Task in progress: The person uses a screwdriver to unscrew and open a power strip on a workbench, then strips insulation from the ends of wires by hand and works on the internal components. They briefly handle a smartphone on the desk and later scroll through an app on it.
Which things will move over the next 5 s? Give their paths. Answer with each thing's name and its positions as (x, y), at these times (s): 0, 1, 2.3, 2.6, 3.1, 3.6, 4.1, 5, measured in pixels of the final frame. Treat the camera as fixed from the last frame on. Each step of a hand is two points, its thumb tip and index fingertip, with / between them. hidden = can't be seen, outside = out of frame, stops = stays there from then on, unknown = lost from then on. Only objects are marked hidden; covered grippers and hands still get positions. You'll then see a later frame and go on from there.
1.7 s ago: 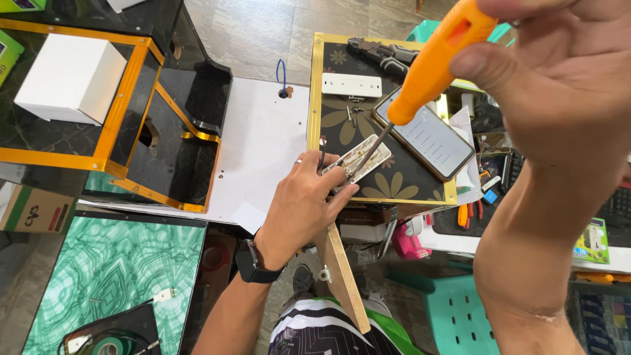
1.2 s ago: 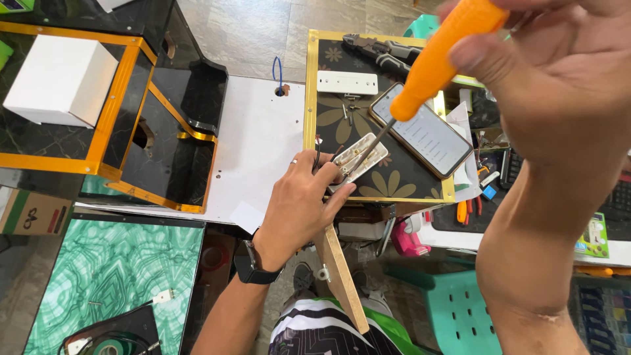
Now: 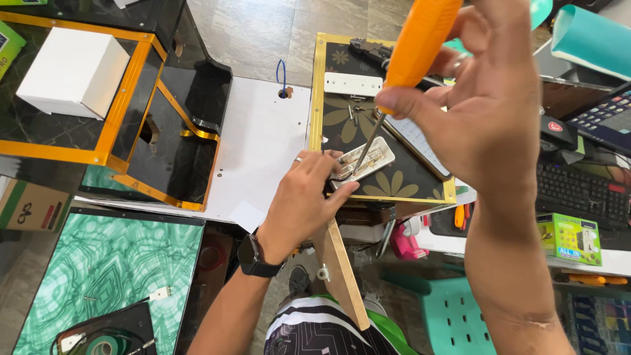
orange-handled screwdriver: (398, 83) (374, 81) (384, 73) (396, 85) (394, 99) (381, 101) (384, 87) (375, 88)
open white power strip body: (364, 161) (349, 171) (357, 160) (357, 163) stops
black cord with stripped ends: (333, 177) (305, 162) (319, 147) (318, 149) stops
left hand: (354, 186)/(339, 170) (341, 201)/(333, 158) (348, 185)/(342, 152) (347, 186)/(344, 151) (347, 186)/(344, 152) (350, 188)/(341, 152) stops
right hand: (385, 93)/outside (368, 98)/outside (366, 89)/outside (384, 116)/(378, 77) (369, 126)/(371, 106) (352, 137)/(357, 118) (355, 127)/(360, 109) (360, 131)/(357, 114)

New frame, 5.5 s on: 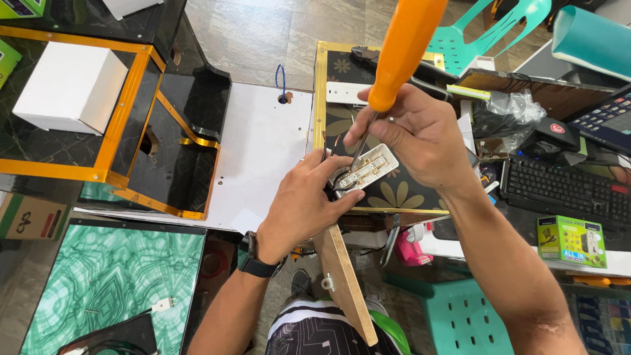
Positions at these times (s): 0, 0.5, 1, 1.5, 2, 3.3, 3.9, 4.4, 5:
orange-handled screwdriver: (385, 90) (386, 88) (388, 79) (393, 79) (428, 68) (398, 49) stops
open white power strip body: (367, 170) (365, 170) (364, 168) (365, 168) (362, 169) (370, 157) (372, 159) (360, 160) (353, 156)
black cord with stripped ends: (325, 155) (325, 154) (325, 151) (327, 152) (326, 150) (337, 146) (334, 141) (354, 195) (352, 190)
left hand: (360, 196)/(351, 159) (361, 197)/(351, 158) (364, 195)/(350, 157) (367, 199)/(350, 155) (354, 178)/(350, 156) (359, 167)/(353, 160) (355, 162)/(350, 153) (338, 126)/(344, 119) (350, 177)/(344, 149)
right hand: (375, 136)/(369, 106) (373, 135)/(367, 108) (371, 130)/(371, 91) (370, 129)/(372, 95) (395, 109)/(395, 81) (395, 86)/(392, 78) (378, 122)/(378, 117) (373, 153)/(369, 148) (362, 155)/(359, 150)

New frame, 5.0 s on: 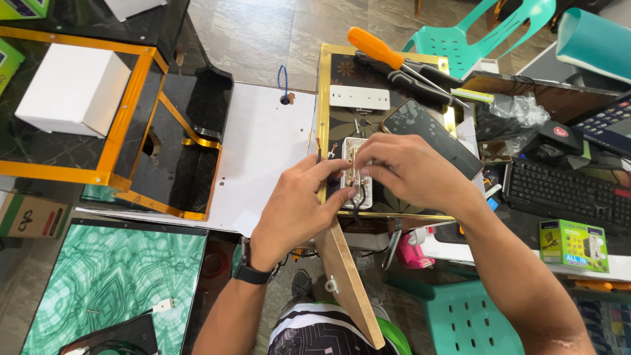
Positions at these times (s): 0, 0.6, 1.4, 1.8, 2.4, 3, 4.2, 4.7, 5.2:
left hand: (353, 192)/(347, 166) (353, 198)/(350, 183) (351, 198)/(344, 192) (353, 199)/(346, 189) (352, 199)/(349, 189) (352, 200)/(350, 189) (357, 196)/(355, 187) (355, 197)/(356, 190) (351, 193)/(351, 185)
right hand: (364, 172)/(361, 167) (363, 189)/(362, 185) (363, 191)/(359, 184) (365, 192)/(362, 185) (363, 189)/(360, 173) (365, 190)/(367, 171) (364, 188)/(364, 183) (361, 198)/(363, 189) (364, 197)/(362, 187)

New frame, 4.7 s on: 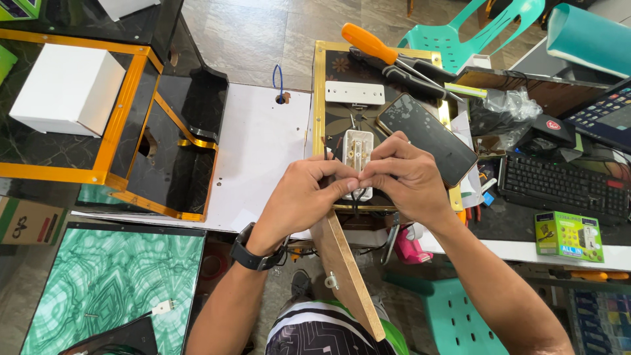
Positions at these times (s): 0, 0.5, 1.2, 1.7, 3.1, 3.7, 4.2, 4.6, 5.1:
open white power strip body: (358, 164) (359, 164) (361, 165) (359, 162) (352, 183) (349, 182) (344, 179) stops
black cord with stripped ends: (355, 199) (350, 200) (341, 195) (345, 195) (306, 175) (328, 192) (305, 176) (315, 185) (308, 174)
left hand: (355, 182)/(356, 176) (351, 178)/(351, 171) (355, 184)/(352, 177) (349, 176)/(346, 171) (334, 191)/(334, 175) (340, 206)/(332, 170) (325, 206)/(332, 167) (323, 196)/(329, 168) (315, 199)/(326, 168)
right hand: (361, 184)/(363, 174) (365, 182)/(363, 171) (367, 175)/(367, 181) (361, 181)/(357, 167) (351, 170)/(351, 168) (352, 165)/(355, 161) (347, 170)/(346, 167) (344, 164)/(343, 162) (341, 171)/(343, 165)

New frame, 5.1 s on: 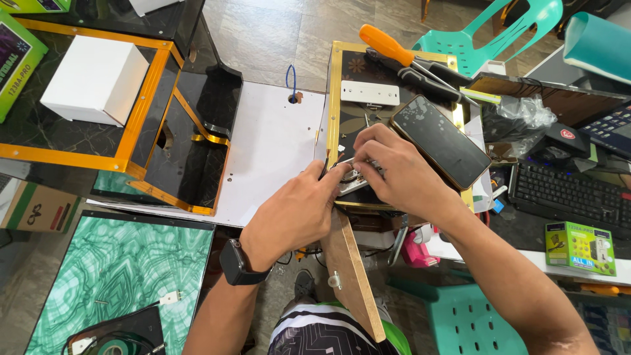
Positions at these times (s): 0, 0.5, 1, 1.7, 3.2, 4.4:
orange-handled screwdriver: (405, 58) (405, 58) (408, 55) outside (404, 57) (402, 72)
open white power strip body: (358, 175) (368, 167) (374, 168) (386, 168) (386, 172) (390, 173)
black cord with stripped ends: (325, 170) (331, 166) (331, 169) (339, 168) stops
left hand: (331, 194)/(343, 164) (336, 194)/(349, 162) (340, 194)/(350, 166) (345, 197)/(357, 166) (341, 202)/(361, 170) (368, 201)/(364, 177)
right hand: (358, 167)/(360, 161) (383, 168)/(355, 164) (403, 66)/(411, 45) outside (391, 83)/(395, 43) (376, 116)/(382, 98)

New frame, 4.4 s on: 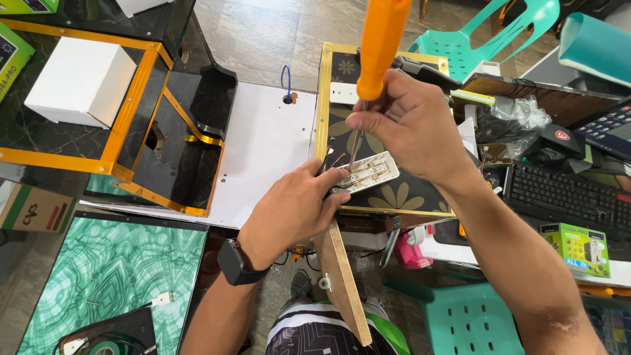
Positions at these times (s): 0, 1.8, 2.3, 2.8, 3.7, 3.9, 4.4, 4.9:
orange-handled screwdriver: (372, 79) (372, 93) (373, 89) (375, 87) (314, 110) (317, 110) (337, 100) (356, 99)
black cord with stripped ends: (323, 168) (331, 161) (329, 161) (327, 162) (335, 187) stops
right hand: (350, 120)/(356, 103) (359, 58)/(378, 48) (386, 36)/(388, 33) (400, 29)/(399, 24) (309, 85)/(274, 40) (318, 82)/(279, 40) (337, 64)/(340, 41) (346, 80)/(367, 55)

